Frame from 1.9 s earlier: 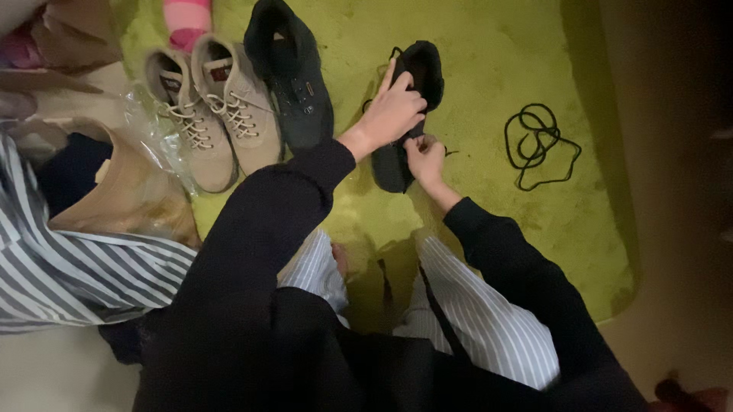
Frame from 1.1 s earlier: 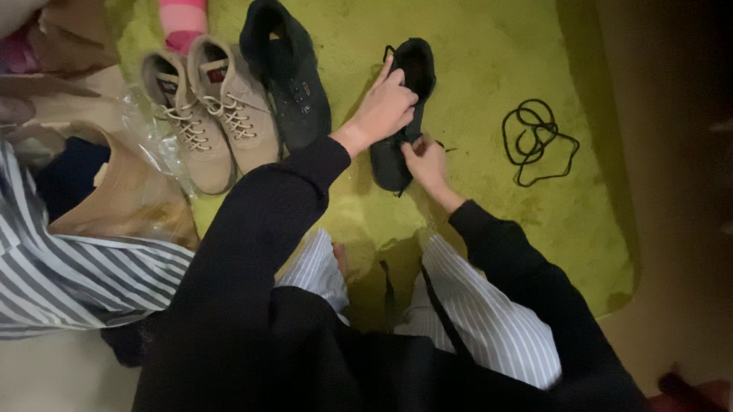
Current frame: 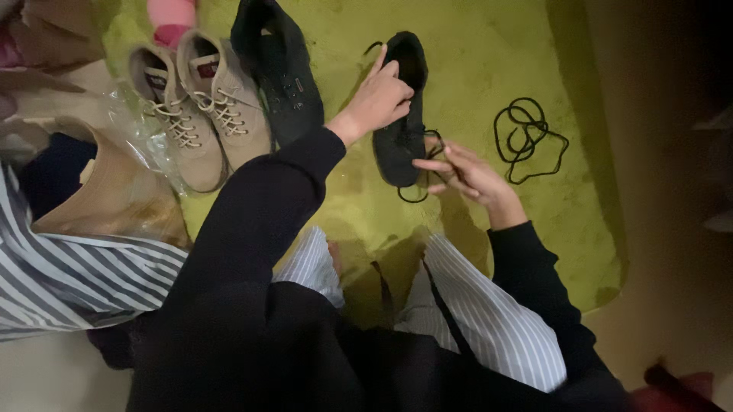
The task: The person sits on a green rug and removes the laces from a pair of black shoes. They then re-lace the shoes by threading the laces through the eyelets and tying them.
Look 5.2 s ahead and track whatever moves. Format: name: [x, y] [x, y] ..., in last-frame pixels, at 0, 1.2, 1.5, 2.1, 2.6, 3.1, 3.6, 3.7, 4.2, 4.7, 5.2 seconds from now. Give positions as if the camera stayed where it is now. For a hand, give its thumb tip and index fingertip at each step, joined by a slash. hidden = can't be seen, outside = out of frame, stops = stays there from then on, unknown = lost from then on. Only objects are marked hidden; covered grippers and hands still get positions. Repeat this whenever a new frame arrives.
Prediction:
black shoelace: [426, 166] [445, 151] [446, 148] [447, 146] [446, 145] [435, 147] [424, 148] [424, 148] [435, 152] [452, 137] [446, 134]
right hand: [451, 145]/[432, 152] [396, 142]/[399, 136] [385, 136]/[393, 140] [387, 170]/[395, 165] [380, 188]/[372, 180] [383, 228]/[373, 227] [402, 253]/[381, 257] [402, 248]/[380, 253] [443, 205]/[417, 204] [399, 154]/[403, 135] [376, 172]/[368, 158]

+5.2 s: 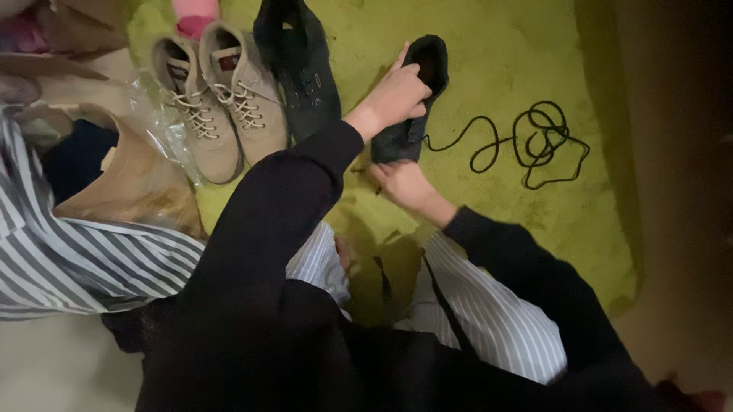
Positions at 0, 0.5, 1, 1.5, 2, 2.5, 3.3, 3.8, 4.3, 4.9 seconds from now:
black shoelace: [460, 140] [460, 128] [462, 124] [462, 126] [433, 158] [581, 152] [536, 136] [653, 116] [540, 130] [539, 119]
left hand: [418, 105]/[417, 104] [418, 105]/[418, 103] [418, 106]/[421, 101] [418, 104]/[416, 105] [414, 104]/[417, 102] [412, 105]/[419, 90] [516, 138]/[514, 138] [293, 108]/[235, 50] [385, 139]/[371, 76] [396, 95]/[388, 98]
right hand: [388, 174]/[381, 159] [468, 146]/[474, 114] [418, 136]/[423, 128] [404, 151]/[403, 140] [423, 233]/[430, 229] [558, 179]/[560, 181] [554, 153]/[563, 153] [673, 153]/[671, 155] [564, 160]/[580, 147] [499, 147]/[500, 137]

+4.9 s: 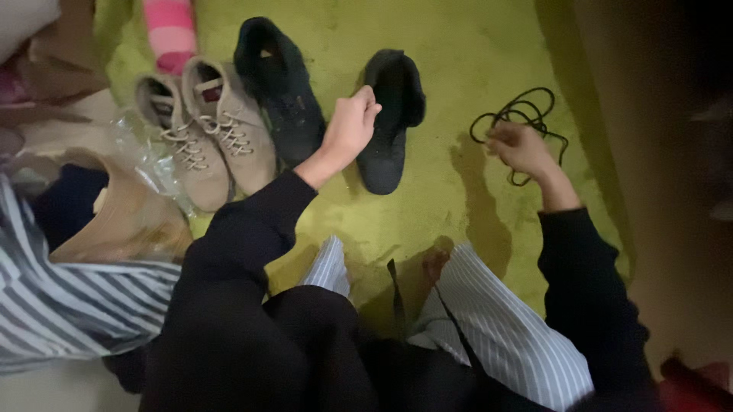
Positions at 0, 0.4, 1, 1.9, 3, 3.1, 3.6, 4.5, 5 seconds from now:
black shoe: [387, 120] [290, 104] [287, 100] [322, 97] stops
black shoe: [283, 92] [334, 86] [373, 86] [449, 130] stops
black shoelace: [513, 112] [513, 112] [513, 112] [513, 118] [592, 87] [587, 73] [481, 78] [437, 218] [401, 208]
left hand: [379, 102]/[371, 105] [261, 90]/[254, 98] [258, 92]/[250, 96] [297, 66]/[282, 45] [496, 34]/[511, 46] [463, 3]/[483, 16] outside [407, 179]/[405, 190] [398, 167]/[398, 177]
right hand: [488, 142]/[490, 131] [332, 80]/[342, 73] [409, 64]/[407, 62] [518, 116]/[522, 114] [615, 83]/[608, 82] [604, 96]/[603, 97] [628, 90]/[618, 92] [420, 188]/[416, 155] [414, 205]/[412, 190]

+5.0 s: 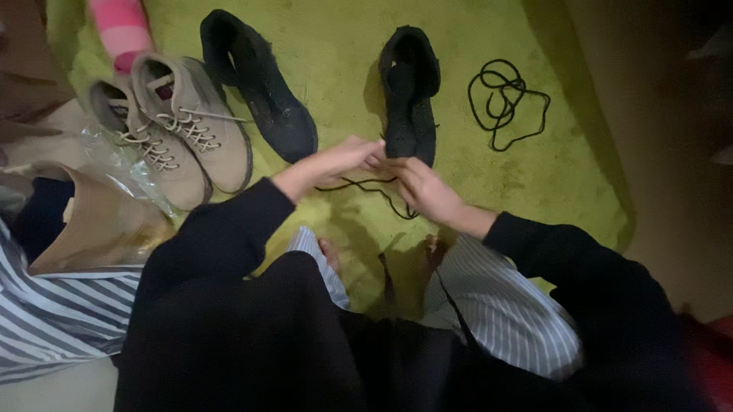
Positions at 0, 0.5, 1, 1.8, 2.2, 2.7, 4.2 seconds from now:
black shoelace: [378, 191] [406, 194] stops
left hand: [379, 149]/[381, 159] [395, 139]/[392, 139] [398, 139]/[395, 140] [393, 142]/[388, 127] [408, 133]/[409, 118] [416, 140]/[416, 134] [414, 130]/[411, 133]
right hand: [398, 186]/[393, 171] [414, 144]/[414, 138] [410, 142]/[410, 135] [420, 141]/[423, 130] [442, 120]/[450, 110] [439, 121]/[444, 114] [418, 130]/[428, 125]

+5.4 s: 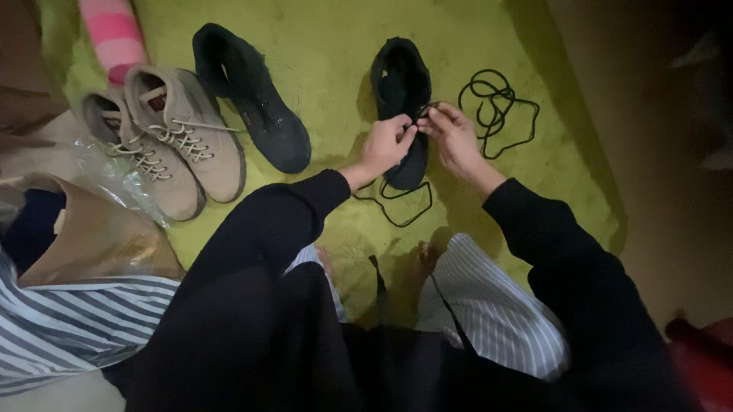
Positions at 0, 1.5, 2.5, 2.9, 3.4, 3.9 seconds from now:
black shoe: [402, 111] [402, 117] [365, 85] [352, 97] stops
black shoelace: [399, 199] [385, 193] [359, 183] [434, 113] [398, 136] [398, 159]
left hand: [415, 127]/[411, 129] [378, 96]/[377, 93] [342, 82]/[360, 96] [329, 87]/[330, 95] [336, 85]/[332, 90] [337, 84]/[331, 90]
right hand: [436, 110]/[430, 106] [437, 99]/[436, 97] [429, 88]/[432, 86] [563, 57]/[563, 49] [364, 161]/[363, 142] [397, 149]/[397, 149]

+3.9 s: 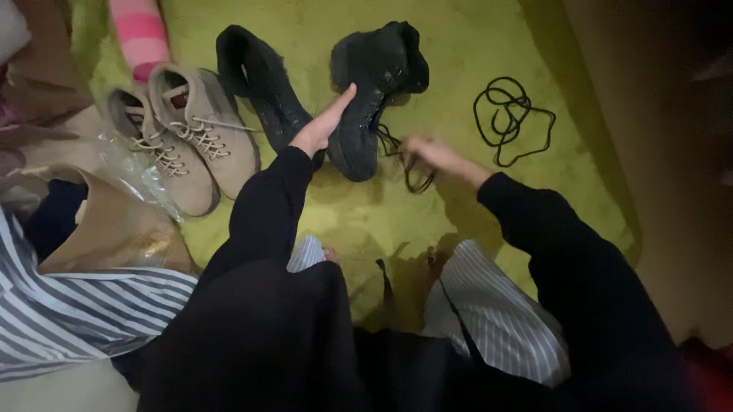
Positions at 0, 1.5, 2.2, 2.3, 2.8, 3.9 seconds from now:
black shoe: [369, 98] [368, 98] [374, 99] [372, 98] [391, 97] [402, 121]
black shoelace: [409, 160] [404, 144] [453, 116] [451, 113] [471, 95] [438, 118]
left hand: [352, 84]/[345, 90] [350, 87]/[348, 95] [355, 89]/[353, 97] [354, 89]/[357, 98] [365, 89]/[388, 105] [397, 124]/[384, 75]
right hand: [408, 150]/[408, 150] [379, 132]/[381, 128] [513, 95]/[512, 107] [512, 97]/[509, 104] [536, 43]/[550, 69] [419, 125]/[431, 124]

